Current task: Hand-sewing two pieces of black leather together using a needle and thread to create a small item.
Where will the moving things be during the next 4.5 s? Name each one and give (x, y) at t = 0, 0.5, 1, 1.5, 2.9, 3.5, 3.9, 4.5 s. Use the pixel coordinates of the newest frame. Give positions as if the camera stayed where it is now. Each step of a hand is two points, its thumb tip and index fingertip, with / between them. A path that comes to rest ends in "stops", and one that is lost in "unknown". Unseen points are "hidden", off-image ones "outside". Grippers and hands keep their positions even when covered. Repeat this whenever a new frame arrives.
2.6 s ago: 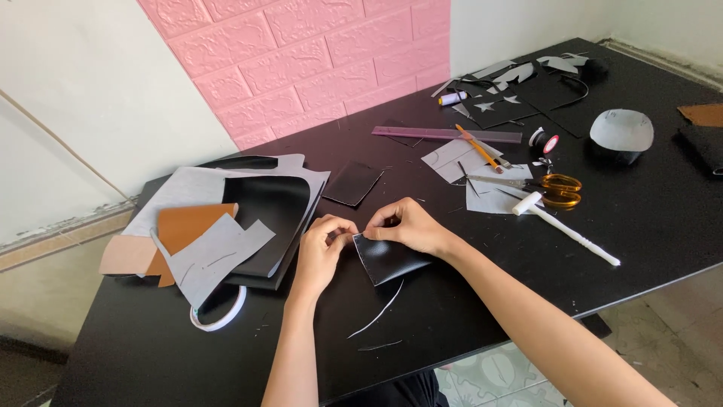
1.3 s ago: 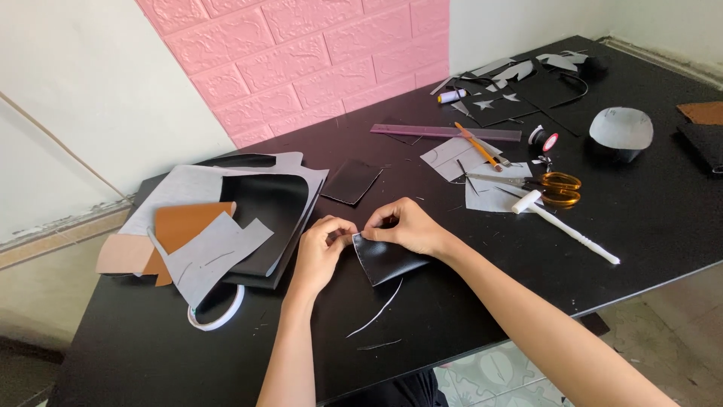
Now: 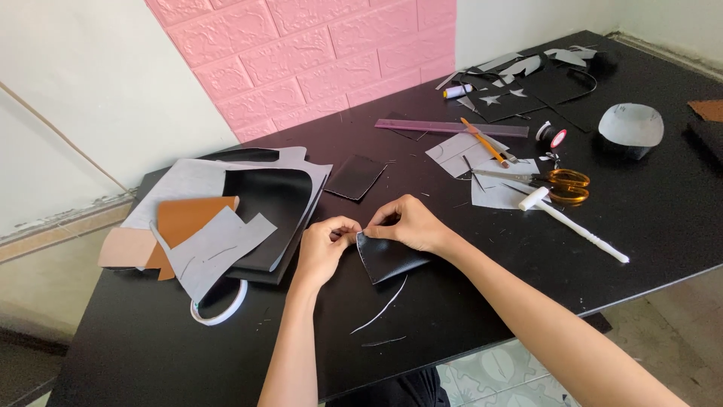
left hand: (362, 235)/(363, 232) (360, 235)/(363, 231) (358, 235)/(366, 226) (357, 221)/(361, 223) (358, 223)/(358, 219) (361, 228)/(360, 225) (361, 232)/(359, 229) (363, 220)/(362, 223)

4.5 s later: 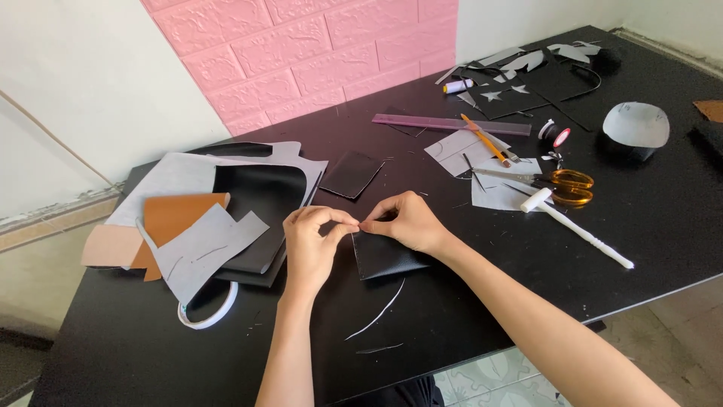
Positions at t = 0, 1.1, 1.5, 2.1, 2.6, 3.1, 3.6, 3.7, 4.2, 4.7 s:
folded black leather piece with stitched edge: (386, 253) (386, 247) (382, 248) (381, 239) stops
sewing needle with thread: (357, 227) (169, 228) (253, 220) (358, 211) (364, 221) stops
left hand: (357, 221)/(356, 224) (178, 226)/(167, 221) (254, 204)/(254, 197) (349, 219)/(352, 216) (360, 224)/(364, 227) (357, 228)/(361, 226) stops
right hand: (361, 226)/(361, 224) (366, 220)/(364, 220) (369, 221)/(362, 220) (370, 216)/(369, 210) (370, 216)/(370, 211) (372, 215)/(371, 210) (371, 214)/(370, 210) (370, 214)/(370, 210) (371, 219)/(368, 213) (369, 223)/(364, 215)

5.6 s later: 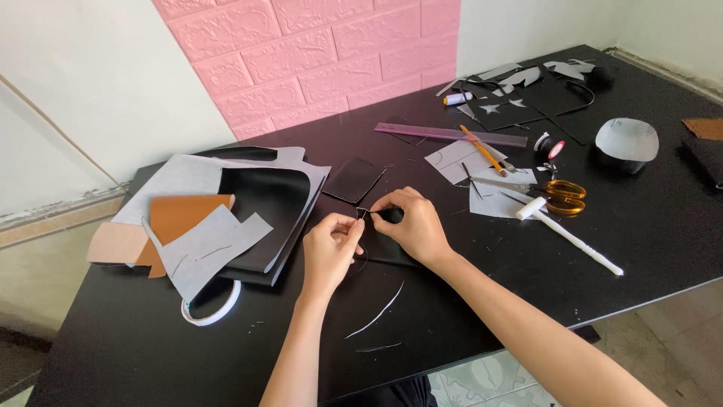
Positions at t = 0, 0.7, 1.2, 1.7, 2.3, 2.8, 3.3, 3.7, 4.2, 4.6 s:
folded black leather piece with stitched edge: (389, 241) (385, 246) (390, 240) (385, 245) (382, 239) (380, 252) (374, 252) (371, 249) (375, 252) (372, 258)
sewing needle with thread: (364, 216) (360, 223) (366, 215) (360, 222) (364, 206) hidden hidden hidden (180, 225) (172, 232)
left hand: (363, 224)/(361, 226) (359, 229)/(360, 233) (361, 224)/(358, 223) (355, 232)/(356, 229) (296, 210)/(308, 203) (357, 226)/(358, 222) (345, 212)/(350, 218) (269, 202)/(279, 202) (186, 222)/(189, 220) (174, 225)/(184, 225)
right hand: (375, 218)/(376, 211) (371, 228)/(369, 221) (377, 217)/(377, 209) (375, 224)/(372, 218) (375, 216)/(372, 214) (362, 227)/(363, 227) (357, 227)/(358, 226) (355, 234)/(357, 235) (361, 229)/(362, 230) (358, 236)/(362, 237)

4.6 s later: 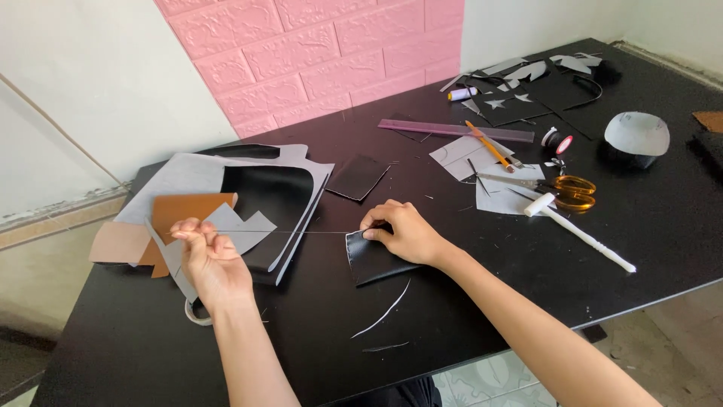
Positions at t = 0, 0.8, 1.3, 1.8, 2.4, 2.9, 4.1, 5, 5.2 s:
sewing needle with thread: (174, 232) (294, 229) (361, 227) (358, 228) (325, 225) hidden hidden hidden hidden
left hand: (176, 225)/(186, 225) (328, 217)/(332, 219) (354, 229)/(356, 229) (349, 227)/(350, 228) (322, 221)/(334, 215) (337, 234)/(352, 229) (346, 232)/(353, 235) (353, 237)/(358, 241) (354, 238)/(359, 242)

